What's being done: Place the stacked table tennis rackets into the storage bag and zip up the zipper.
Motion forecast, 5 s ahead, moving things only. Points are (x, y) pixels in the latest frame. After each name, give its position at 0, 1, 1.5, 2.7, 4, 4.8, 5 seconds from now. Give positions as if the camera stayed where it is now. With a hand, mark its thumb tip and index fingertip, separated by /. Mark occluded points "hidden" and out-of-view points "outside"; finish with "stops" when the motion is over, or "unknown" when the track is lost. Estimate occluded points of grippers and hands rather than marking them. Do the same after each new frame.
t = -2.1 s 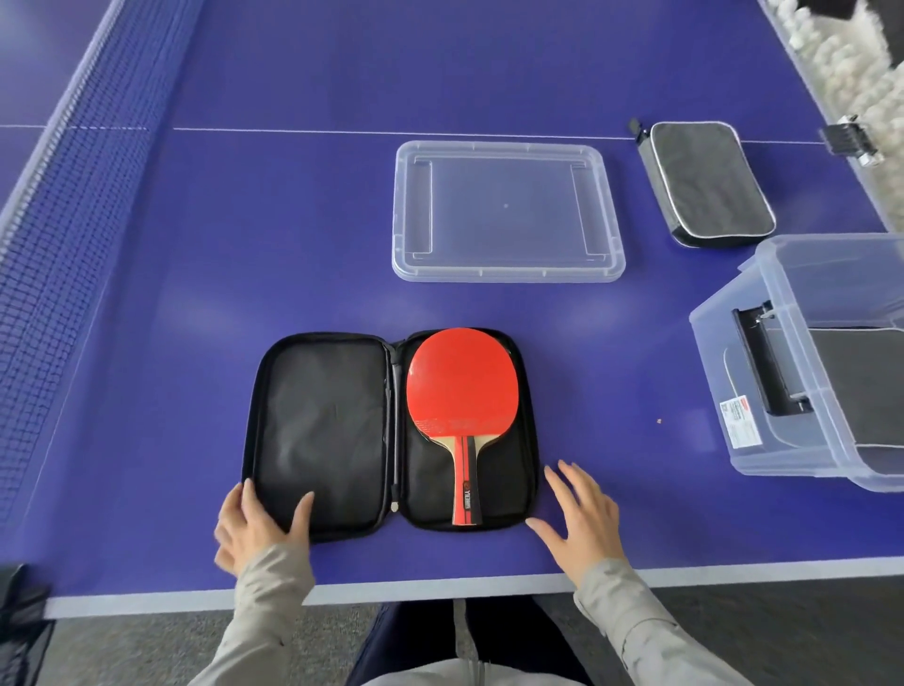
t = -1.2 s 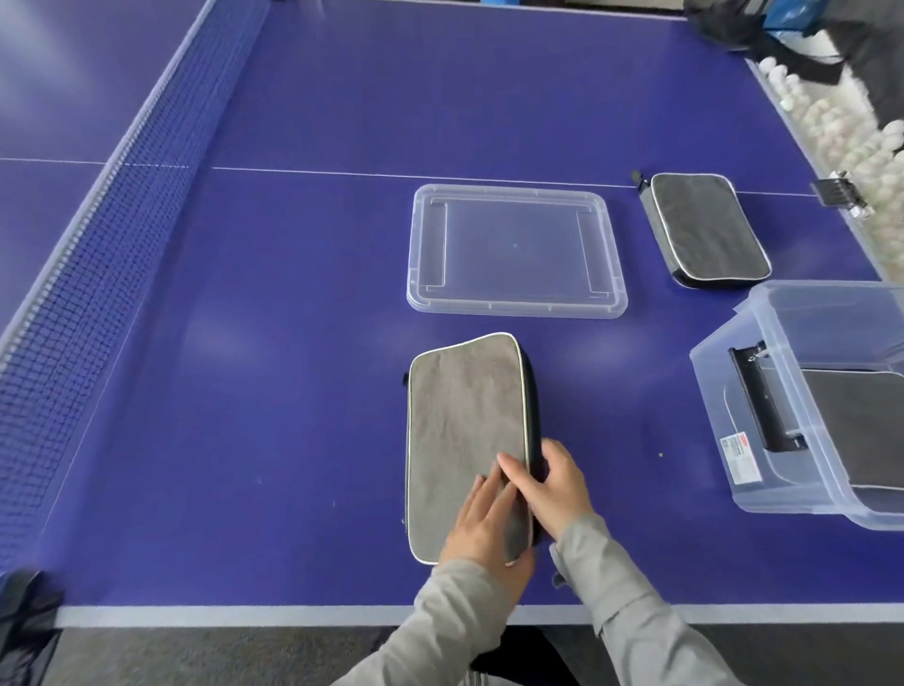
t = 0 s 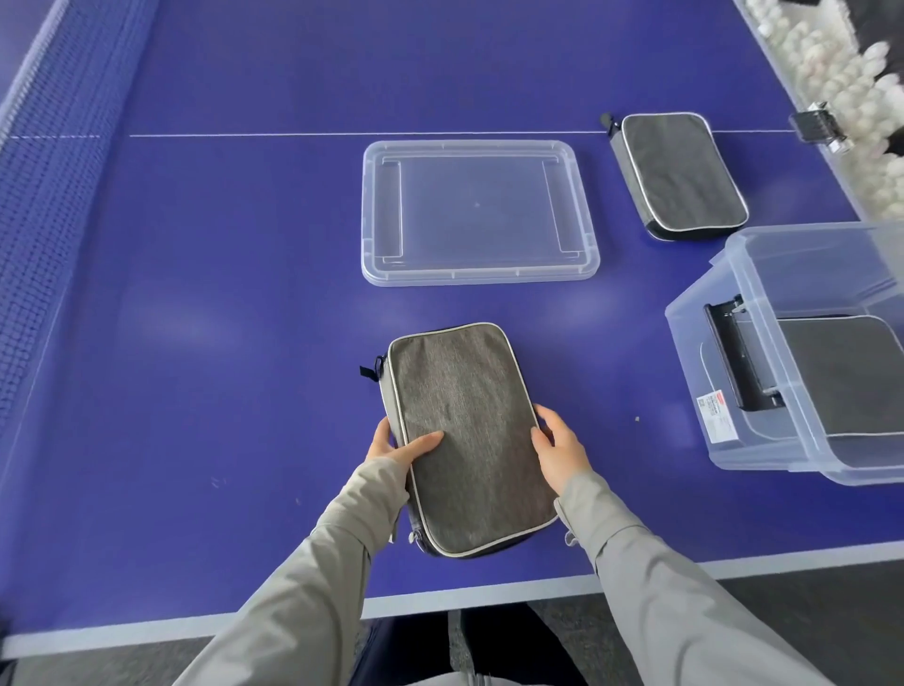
gray zippered racket bag: (468, 437) (470, 391) (445, 390) (395, 414) (393, 423) stops
left hand: (442, 434)/(414, 418) (454, 397)/(406, 419) (422, 395)/(379, 414) (382, 429)/(341, 442) (491, 469)/(467, 411) (349, 417)/(336, 433) (348, 410)/(331, 421)
right hand: (536, 426)/(531, 403) (531, 496)/(530, 498) (558, 488)/(565, 493) (505, 477)/(511, 484) (512, 407)/(517, 413) (498, 409)/(497, 405) (502, 410)/(502, 405)

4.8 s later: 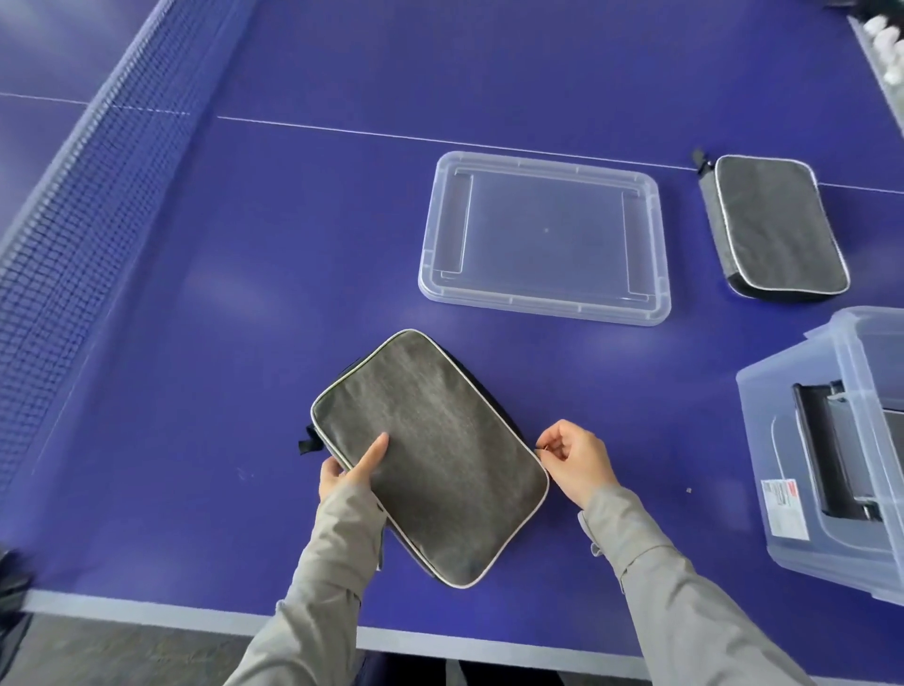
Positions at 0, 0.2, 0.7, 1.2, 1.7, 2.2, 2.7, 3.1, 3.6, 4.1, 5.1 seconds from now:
gray zippered racket bag: (429, 455) (431, 451) (449, 425) (459, 369) (427, 388) (421, 383) (378, 391) (354, 392) (370, 389) (518, 437) outside
left hand: (385, 436)/(369, 449) (386, 431)/(366, 437) (420, 428)/(389, 381) (400, 421)/(357, 339) (380, 435)/(350, 384) (391, 413)/(327, 386) (395, 408)/(389, 346) (326, 354)/(302, 344) (321, 392)/(334, 397) (310, 394)/(367, 413) outside
right hand: (538, 452)/(538, 449) (543, 455)/(545, 451) (553, 382)/(555, 374) (597, 339)/(596, 308) (578, 371)/(581, 370) (537, 297)/(544, 304) (407, 337)/(406, 347) (512, 341)/(540, 316) (458, 418)/(498, 398) (649, 515)/(649, 478) outside

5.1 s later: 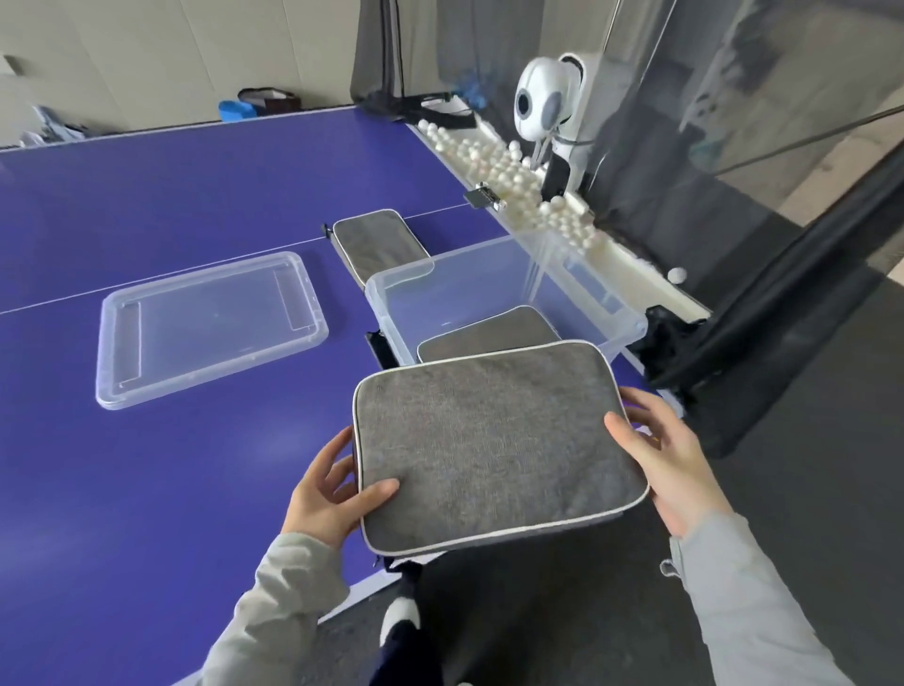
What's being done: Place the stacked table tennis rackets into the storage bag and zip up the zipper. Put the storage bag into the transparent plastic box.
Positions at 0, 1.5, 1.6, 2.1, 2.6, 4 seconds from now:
gray zippered racket bag: (497, 447) (500, 345) (499, 346) (500, 344) (500, 323) hidden
left hand: (398, 501)/(361, 429) (475, 373)/(435, 364) (472, 372)/(435, 364) (473, 359)/(435, 359) (479, 325)/(421, 304) outside
right hand: (610, 418)/(610, 391) (548, 338)/(551, 306) (547, 339)/(551, 307) (546, 337)/(552, 304) (519, 291)/(529, 258) outside

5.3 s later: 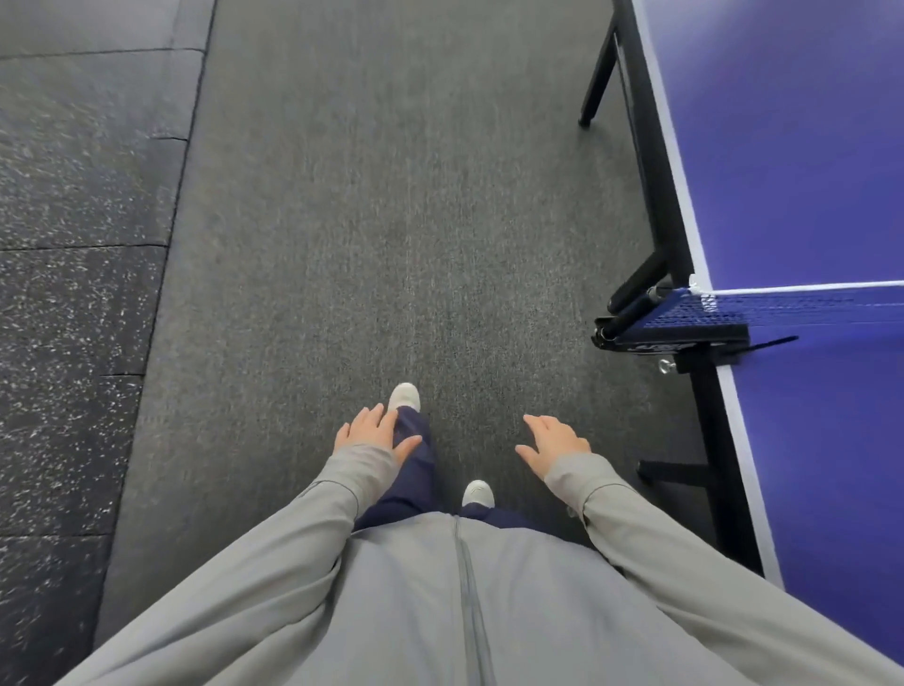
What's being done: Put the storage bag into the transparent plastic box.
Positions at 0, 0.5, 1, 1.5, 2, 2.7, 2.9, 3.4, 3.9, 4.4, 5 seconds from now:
left hand: (415, 434)/(392, 406) (361, 236)/(343, 228) (397, 134)/(380, 135) (422, 25)/(408, 31) outside outside outside outside outside outside outside
right hand: (517, 444)/(526, 415) (446, 256)/(458, 239) (493, 158)/(505, 153) (503, 57)/(515, 61) outside outside outside outside outside outside outside

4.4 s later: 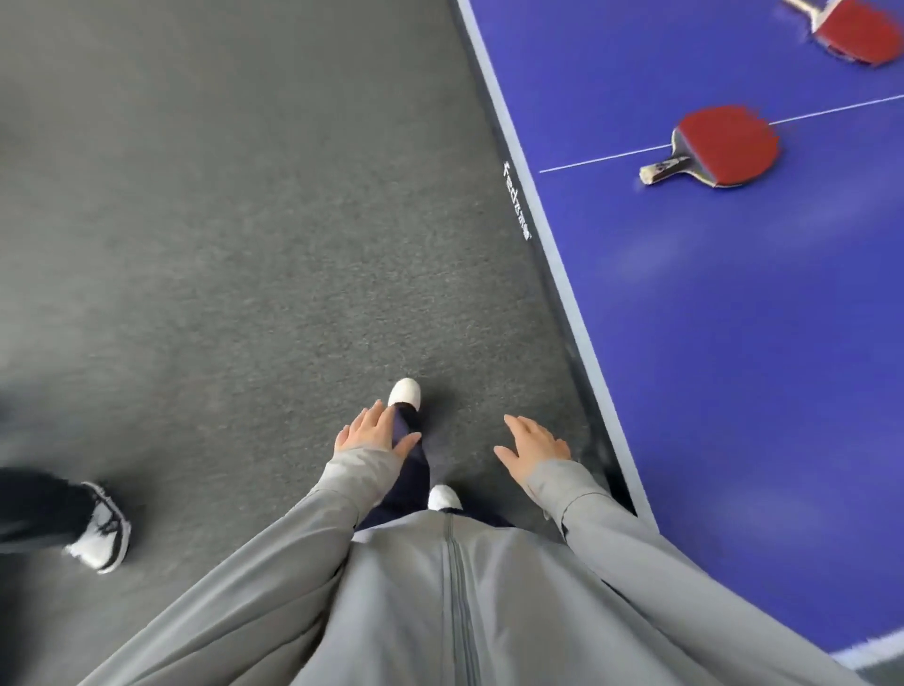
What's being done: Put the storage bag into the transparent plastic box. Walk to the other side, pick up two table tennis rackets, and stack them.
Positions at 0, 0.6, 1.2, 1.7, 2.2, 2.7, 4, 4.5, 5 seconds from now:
red racket with black handle: (718, 149) (718, 149) (718, 149) (725, 140) (775, 97) (766, 90) (653, 62) (652, 56) (646, 63)
red racket with red-striped handle: (852, 28) (852, 28) (852, 28) (852, 28) (852, 28) (856, 18) (638, 77) (645, 67) (639, 75)
left hand: (415, 430)/(389, 403) (419, 199)/(405, 182) (484, 98)/(483, 79) (553, 45)/(553, 34) outside (792, 16)/(790, 11) (577, 97)/(594, 102) (579, 89)/(590, 83) (601, 92)/(592, 98)
right hand: (497, 444)/(507, 414) (496, 216)/(515, 205) (646, 165)/(661, 196) (666, 161)/(675, 186) (698, 129)/(712, 130) (684, 121)/(698, 116) (595, 88)/(602, 101) (592, 69)/(594, 99) (595, 122)/(613, 133)

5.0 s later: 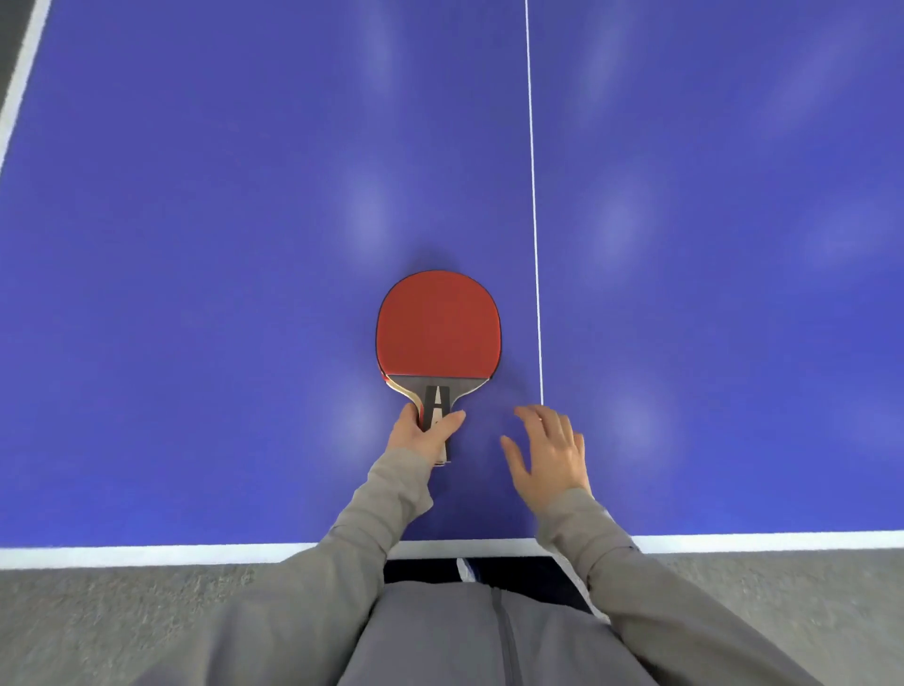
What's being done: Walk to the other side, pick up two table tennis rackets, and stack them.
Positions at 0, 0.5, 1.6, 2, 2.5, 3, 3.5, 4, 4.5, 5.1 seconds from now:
red racket with black handle: (438, 341) (527, 362) outside outside outside outside outside outside outside outside
red racket with red-striped handle: (435, 344) (515, 361) outside outside outside outside outside outside outside outside
left hand: (460, 412)/(441, 411) (500, 440)/(491, 433) outside outside outside outside outside outside outside outside
right hand: (506, 439)/(516, 413) (568, 519)/(589, 473) outside outside outside outside outside outside outside outside

